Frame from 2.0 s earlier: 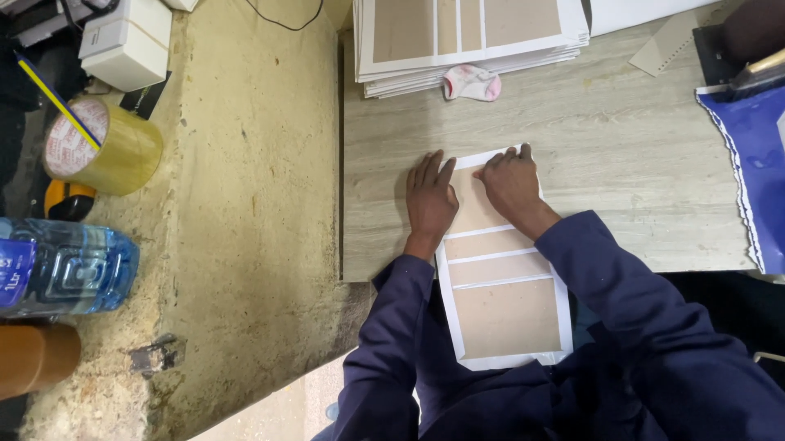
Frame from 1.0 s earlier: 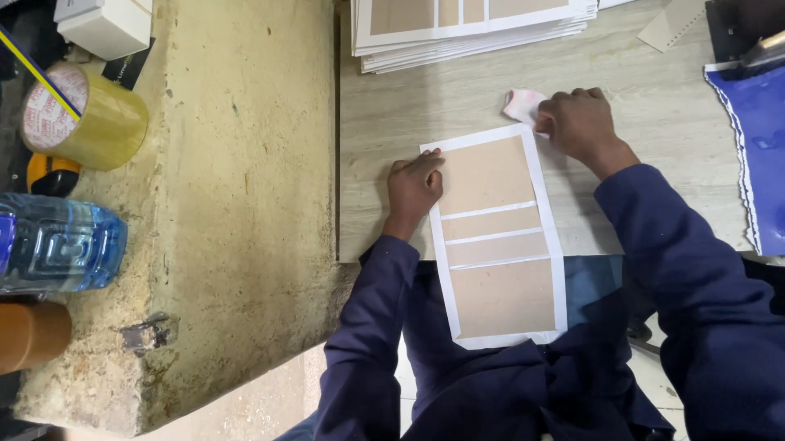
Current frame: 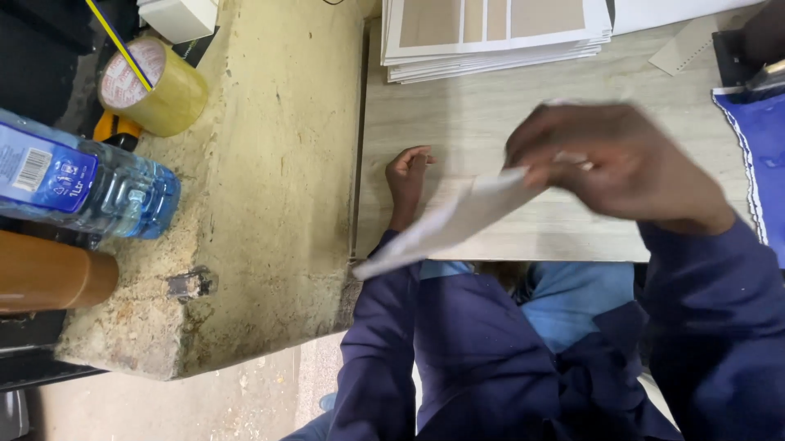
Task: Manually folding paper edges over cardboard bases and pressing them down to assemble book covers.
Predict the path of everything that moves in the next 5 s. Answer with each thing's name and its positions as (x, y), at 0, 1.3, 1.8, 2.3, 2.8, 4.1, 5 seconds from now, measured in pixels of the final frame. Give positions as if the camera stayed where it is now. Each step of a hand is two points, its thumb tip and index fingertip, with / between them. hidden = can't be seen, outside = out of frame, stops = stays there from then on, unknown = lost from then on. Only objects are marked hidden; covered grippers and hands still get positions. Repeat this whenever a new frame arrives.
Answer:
white paper-wrapped cardboard book cover: (478, 206) (481, 224) (486, 222) (486, 225) (484, 229) (487, 235) (497, 247)
left hand: (422, 154)/(429, 148) (400, 143)/(413, 139) (412, 138)/(412, 133) (414, 139)/(416, 139) (412, 145)/(417, 146) (416, 151)/(419, 149) (443, 187)/(441, 167)
right hand: (528, 173)/(513, 174) (517, 143)/(517, 134) (514, 116)/(514, 114) (524, 115)/(519, 120) (523, 122)/(519, 133) (519, 128)/(512, 137) (446, 172)/(450, 168)

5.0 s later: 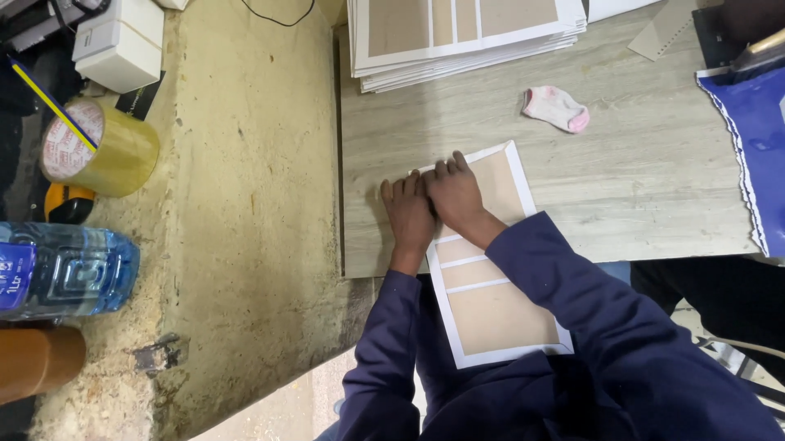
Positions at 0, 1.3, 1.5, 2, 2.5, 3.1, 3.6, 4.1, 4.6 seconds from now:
small white and pink sock: (554, 108) (554, 108) (554, 108) (554, 108) (451, 152) (460, 143) (436, 165) (566, 123) (568, 126)
left hand: (427, 197)/(423, 176) (428, 191)/(433, 177) (428, 191)/(433, 179) (448, 180)/(449, 161) (452, 184)/(456, 171) (455, 186)/(458, 177) (454, 192)/(457, 190) (404, 264)/(410, 292) (454, 246)/(464, 239)
right hand: (430, 182)/(434, 177) (446, 194)/(479, 145) (444, 190)/(483, 152) (471, 188)/(481, 173) (455, 161)/(454, 156) (471, 152)/(469, 150) (450, 167)/(446, 168) (572, 132)/(573, 133) (572, 132)/(570, 131)

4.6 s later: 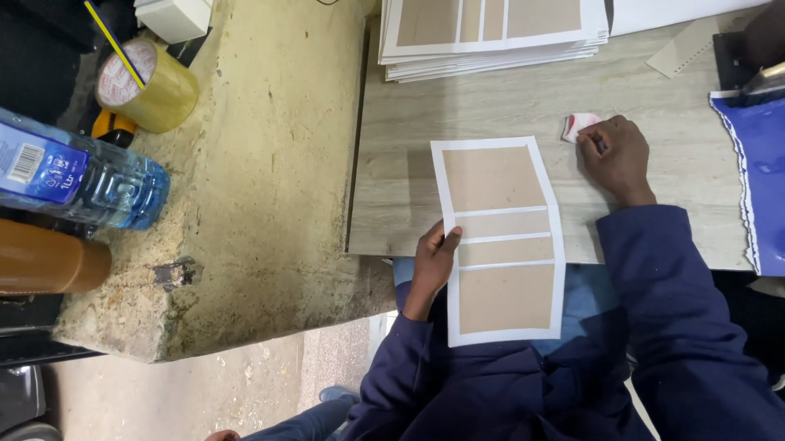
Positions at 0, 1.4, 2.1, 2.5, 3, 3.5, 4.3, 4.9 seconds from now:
white paper-wrapped cardboard book cover: (503, 238) (496, 157) stops
small white and pink sock: (580, 127) (519, 181) (479, 171) (494, 118) (490, 175) (476, 117) (485, 128) (486, 159)
left hand: (457, 228)/(468, 223) (465, 174)/(449, 147) (460, 173)/(442, 150) (454, 171)/(443, 149) (455, 172)/(443, 149) (442, 168)/(424, 147) stops
right hand: (584, 136)/(583, 135) (518, 204)/(511, 197) (487, 189)/(473, 181) (500, 130)/(492, 128) (499, 189)/(492, 191) (481, 131)/(477, 134) (494, 140)/(486, 140) (495, 172)/(489, 174)

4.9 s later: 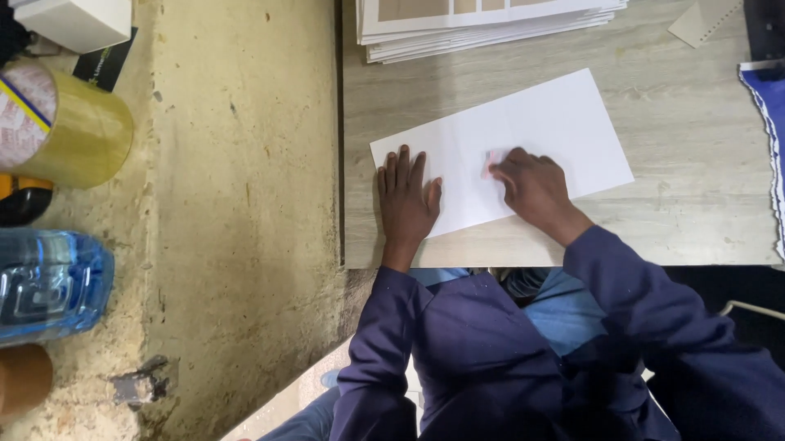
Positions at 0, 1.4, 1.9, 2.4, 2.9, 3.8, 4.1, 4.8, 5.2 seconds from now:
small white and pink sock: (494, 163) (447, 189) (447, 183) (573, 90) (533, 88) (580, 68) (575, 155) (568, 168) (533, 178)
left hand: (440, 180)/(423, 155) (427, 177)/(407, 156) (423, 178)/(409, 155) (425, 180)/(410, 158) stops
right hand: (502, 175)/(495, 176) (454, 197)/(453, 197) (454, 192)/(453, 190) (574, 93)/(589, 89) (537, 97)/(548, 72) (589, 76)/(585, 75) (585, 167)/(578, 165) (575, 181)/(573, 180) (536, 190)/(534, 189)

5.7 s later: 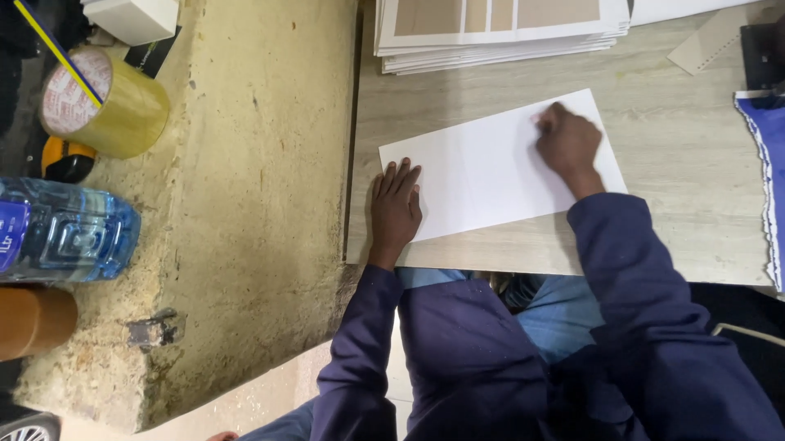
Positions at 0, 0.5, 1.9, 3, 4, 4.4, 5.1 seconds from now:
white paper-wrapped cardboard book cover: (500, 168) (500, 168) (500, 168) (500, 168) (500, 168) (500, 168) (508, 206)
small white and pink sock: (540, 119) (486, 172) (434, 133) (478, 113) (453, 122) (413, 209) (385, 195)
left hand: (416, 187)/(420, 168) (397, 187)/(399, 171) (391, 187)/(381, 169) (417, 200)/(394, 170) (410, 196)/(399, 170) (405, 206)/(413, 181) (362, 194)/(361, 191)
right hand: (544, 124)/(549, 123) (486, 178)/(488, 179) (428, 144)/(432, 148) (480, 125)/(477, 125) (455, 135)/(451, 136) (416, 216)/(414, 214) (462, 292)/(448, 258)

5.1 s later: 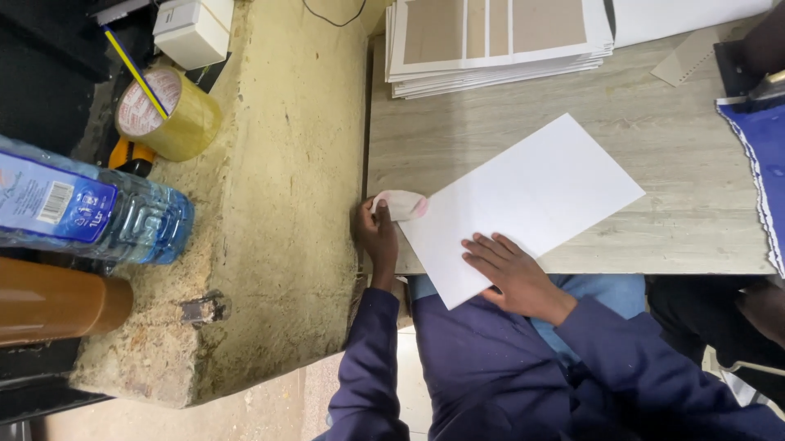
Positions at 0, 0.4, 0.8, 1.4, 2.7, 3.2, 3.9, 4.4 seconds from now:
white paper-wrapped cardboard book cover: (518, 208) (687, 80) (624, 22) (506, 25) stops
small white and pink sock: (401, 205) (419, 208) (428, 206) (428, 201) (430, 206) stops
white book cover with unfolded paper edges: (681, 17) (681, 17) (681, 17) (681, 17) (681, 17) outside outside outside
left hand: (380, 203)/(378, 202) (401, 204)/(398, 199) (412, 200)/(408, 197) (411, 195)/(409, 192) (414, 200)/(412, 196) stops
right hand: (480, 292)/(464, 258) (736, 113)/(753, 101) (557, 65)/(540, 56) (450, 93)/(436, 75) (618, 54)/(624, 42) (627, 42)/(623, 58) (690, 34)/(681, 36) (718, 11)/(691, 14)

